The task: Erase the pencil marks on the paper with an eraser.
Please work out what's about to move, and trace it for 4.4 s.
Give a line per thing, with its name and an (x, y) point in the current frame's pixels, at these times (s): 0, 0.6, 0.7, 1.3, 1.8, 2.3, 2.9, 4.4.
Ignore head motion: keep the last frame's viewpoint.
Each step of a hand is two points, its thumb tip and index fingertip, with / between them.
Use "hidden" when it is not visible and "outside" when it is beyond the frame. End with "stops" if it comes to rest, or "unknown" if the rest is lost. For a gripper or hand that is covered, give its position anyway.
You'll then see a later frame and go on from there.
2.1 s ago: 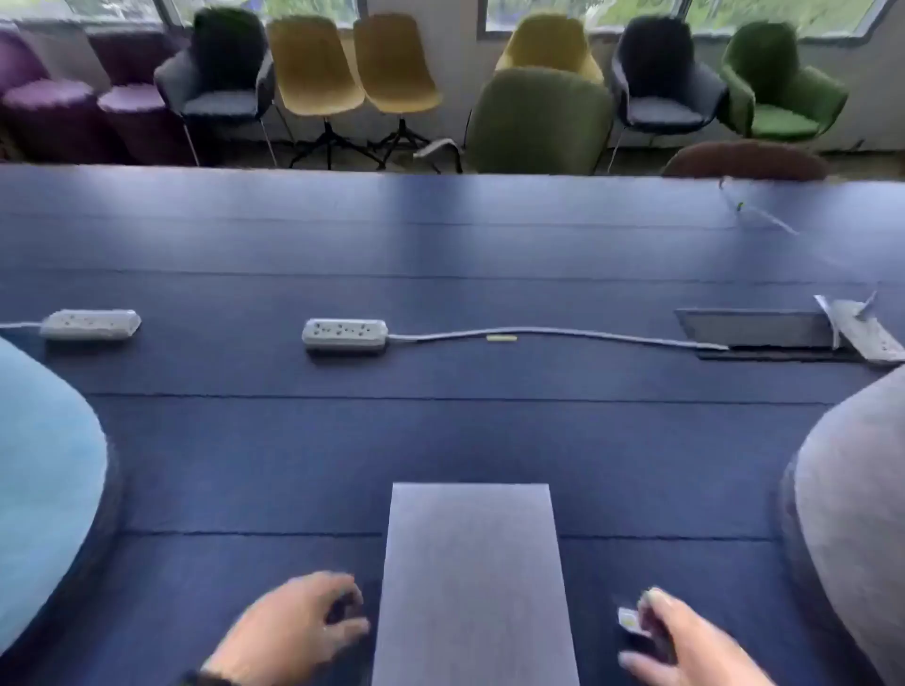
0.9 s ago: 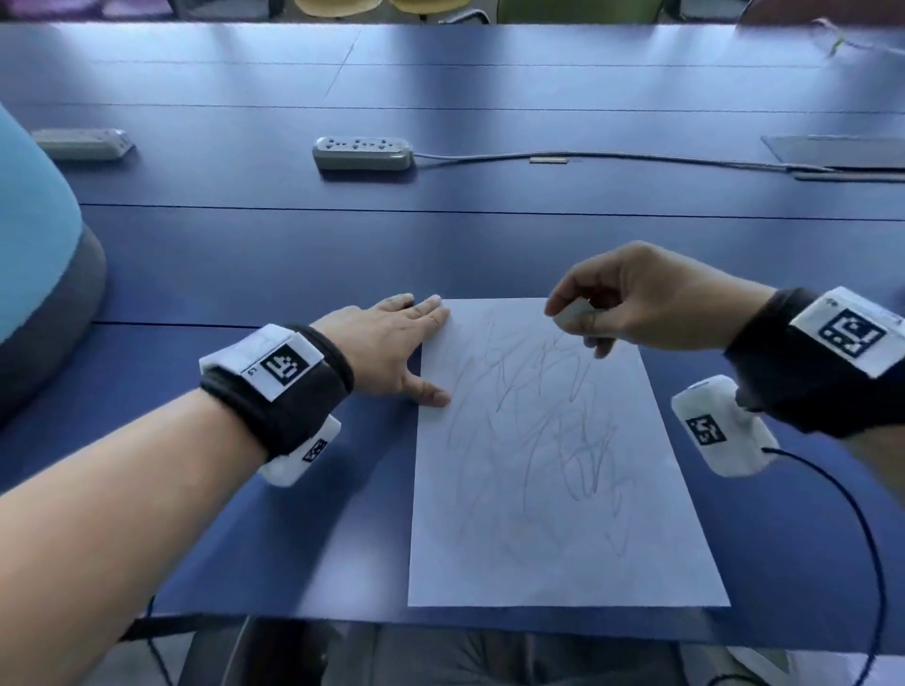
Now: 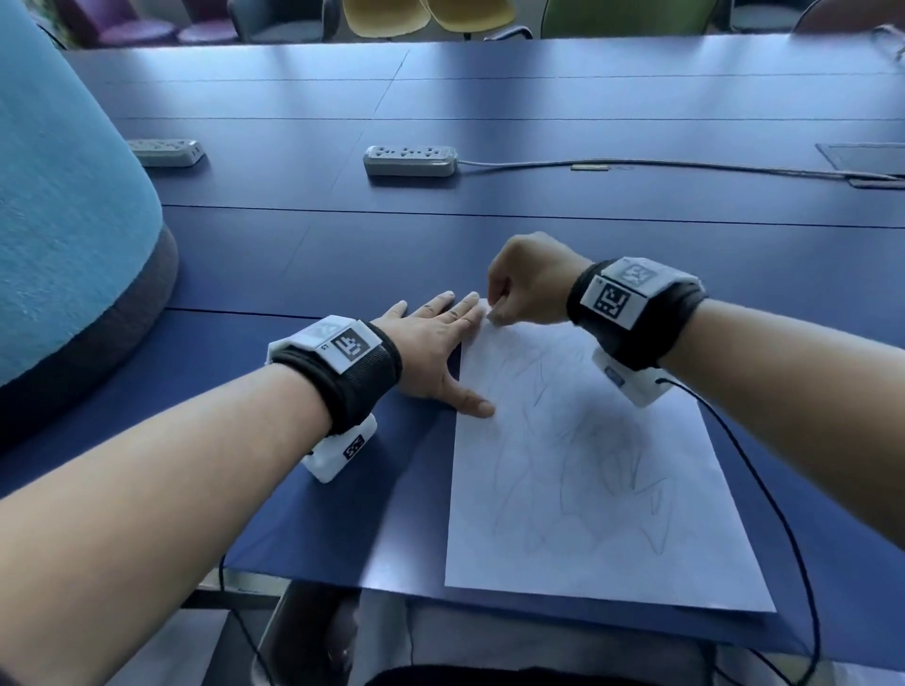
small white eraser: (493, 314) (487, 348) (491, 303) (488, 382) (483, 393) (505, 359) (501, 344) (521, 353)
white paper sheet with pencil scribbles: (584, 438) (594, 450) (596, 461) (598, 483) (597, 486) (599, 485) (597, 483) (589, 496)
left hand: (493, 412)/(483, 300) (493, 420)/(483, 308) (493, 439)/(477, 317) (500, 459)/(484, 333) (501, 459)/(487, 338) (499, 461)/(482, 333) (499, 463)/(482, 331) (497, 474)/(507, 341)
right hand: (494, 317)/(492, 314) (484, 350)/(487, 343) (490, 311)/(503, 308) (495, 380)/(499, 385) (487, 388)/(500, 393) (500, 358)/(513, 358) (494, 344)/(503, 343) (519, 348)/(529, 351)

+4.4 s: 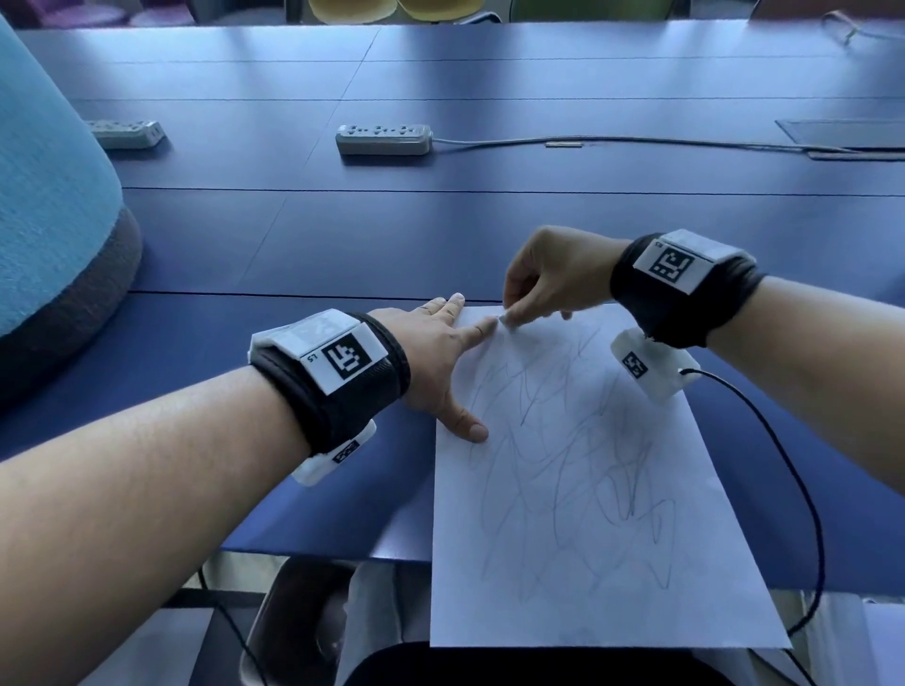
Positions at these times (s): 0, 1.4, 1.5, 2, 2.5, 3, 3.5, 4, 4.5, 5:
small white eraser: (506, 320) (524, 330) (526, 341) (533, 319) (526, 334) (527, 369) (542, 337) (554, 326) (557, 326) (560, 338)
white paper sheet with pencil scribbles: (577, 461) (578, 461) (577, 461) (577, 454) (563, 465) (556, 471) stops
left hand: (487, 439)/(492, 310) (484, 441)/(493, 312) (486, 441)/(495, 310) (486, 440)/(486, 324) (513, 426)/(512, 303) (508, 430)/(517, 309) (510, 431)/(516, 309) (508, 432)/(517, 308) (512, 431)/(513, 323) (570, 411)/(547, 314)
right hand: (504, 315)/(514, 317) (520, 334)/(533, 331) (520, 343)/(533, 338) (530, 323)/(539, 326) (519, 339)/(525, 333) (522, 366)/(531, 360) (532, 340)/(545, 335) (545, 328)/(558, 326) (551, 332)/(561, 332) (552, 340)/(563, 337)

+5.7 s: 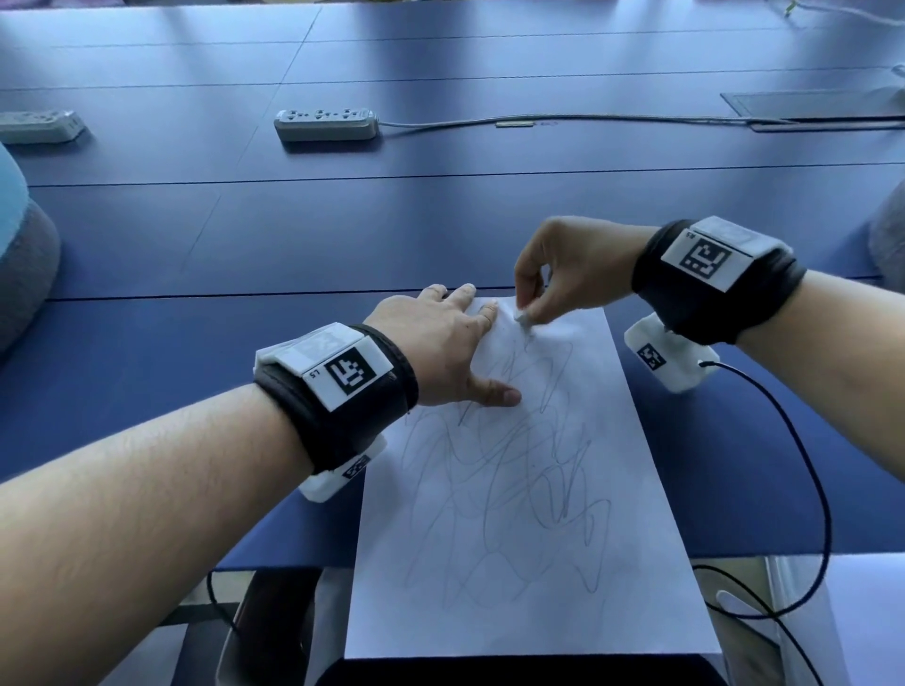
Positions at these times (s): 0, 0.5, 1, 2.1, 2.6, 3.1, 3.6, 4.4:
small white eraser: (523, 318) (527, 309) (526, 309) (537, 315) (534, 307) (540, 313) (548, 300) (545, 294)
left hand: (521, 394)/(497, 296) (522, 395)/(496, 296) (518, 397)/(492, 315) (528, 416)/(515, 304) stops
right hand: (515, 321)/(527, 318) (520, 310)/(530, 310) (520, 314)/(528, 317) (529, 314)/(542, 310) (526, 309)/(536, 306) (532, 314)/(547, 313) (539, 304)/(559, 306) (538, 300)/(557, 300)

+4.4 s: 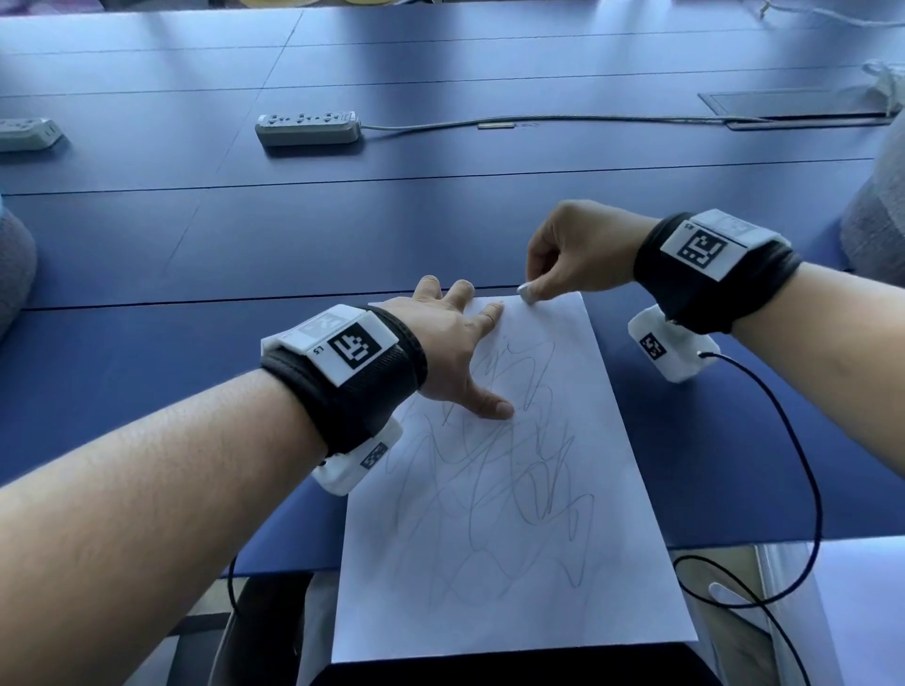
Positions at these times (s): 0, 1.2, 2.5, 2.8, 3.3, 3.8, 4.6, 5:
small white eraser: (526, 293) (529, 267) (526, 271) (526, 270) (533, 260) (528, 262) (521, 276) (409, 344)
white paper sheet with pencil scribbles: (493, 457) (493, 459) (493, 456) (492, 457) (494, 459) (498, 456) (502, 457) (516, 447)
left hand: (511, 414)/(498, 302) (509, 415)/(462, 318) (502, 429)/(399, 325) (492, 414)/(389, 366) (599, 384)/(527, 285) (454, 444)/(398, 331) (405, 429)/(395, 307) (421, 426)/(422, 311)
right hand: (520, 299)/(539, 299) (528, 269)/(540, 279) (527, 275)/(535, 282) (530, 274)/(537, 283) (526, 258)/(545, 275) (525, 260)/(540, 274) (515, 278)/(533, 284) (409, 346)/(422, 349)

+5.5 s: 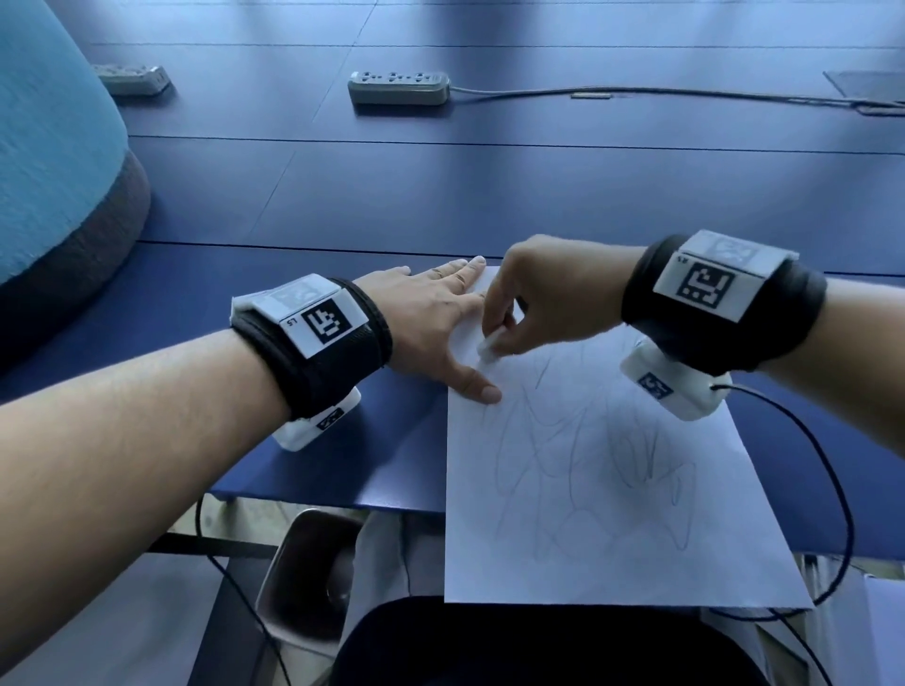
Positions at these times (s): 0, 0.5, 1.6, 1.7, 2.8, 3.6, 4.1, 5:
small white eraser: (488, 348) (497, 340) (515, 323) (515, 356) (526, 334) (528, 321) (544, 323) (573, 305)
left hand: (505, 397)/(501, 296) (503, 397)/(501, 284) (502, 398)/(502, 276) (502, 399)/(502, 277) (502, 398)/(498, 275) (503, 398)/(500, 277) (504, 397)/(501, 275) (565, 396)/(556, 268)
right hand: (482, 346)/(490, 343) (488, 342)/(506, 343) (507, 326)/(526, 320) (507, 357)/(526, 350) (518, 335)/(538, 328) (519, 324)/(539, 319) (534, 329)/(555, 322) (566, 305)/(584, 305)

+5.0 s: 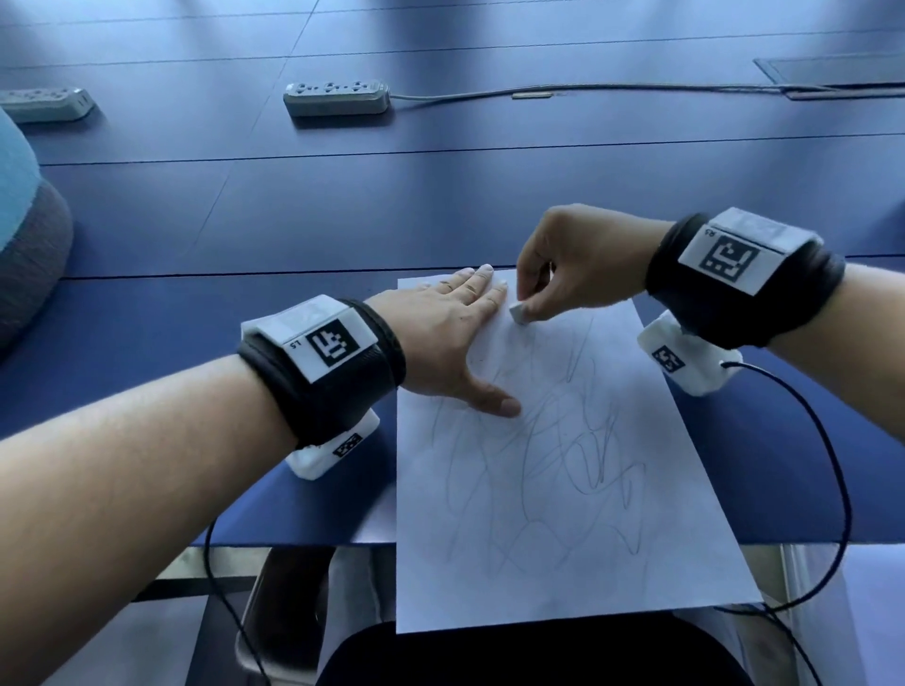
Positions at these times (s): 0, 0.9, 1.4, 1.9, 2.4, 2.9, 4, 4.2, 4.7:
small white eraser: (519, 313) (536, 305) (517, 353) (548, 310) (541, 327) (551, 346) (573, 293) (572, 343) (579, 309)
left hand: (517, 407)/(502, 275) (520, 409)/(516, 279) (520, 413)/(519, 292) (518, 414)/(525, 282) (518, 414)/(530, 285) (519, 416)/(528, 284) (517, 424)/(546, 283) (519, 424)/(552, 285) (515, 423)/(553, 281)
right hand: (512, 313)/(529, 312) (527, 309)/(544, 307) (516, 349)/(532, 348) (538, 313)/(557, 310) (532, 326)/(551, 323) (546, 342)/(564, 334) (562, 297)/(571, 294) (562, 345)/(569, 336) (570, 312)/(582, 311)

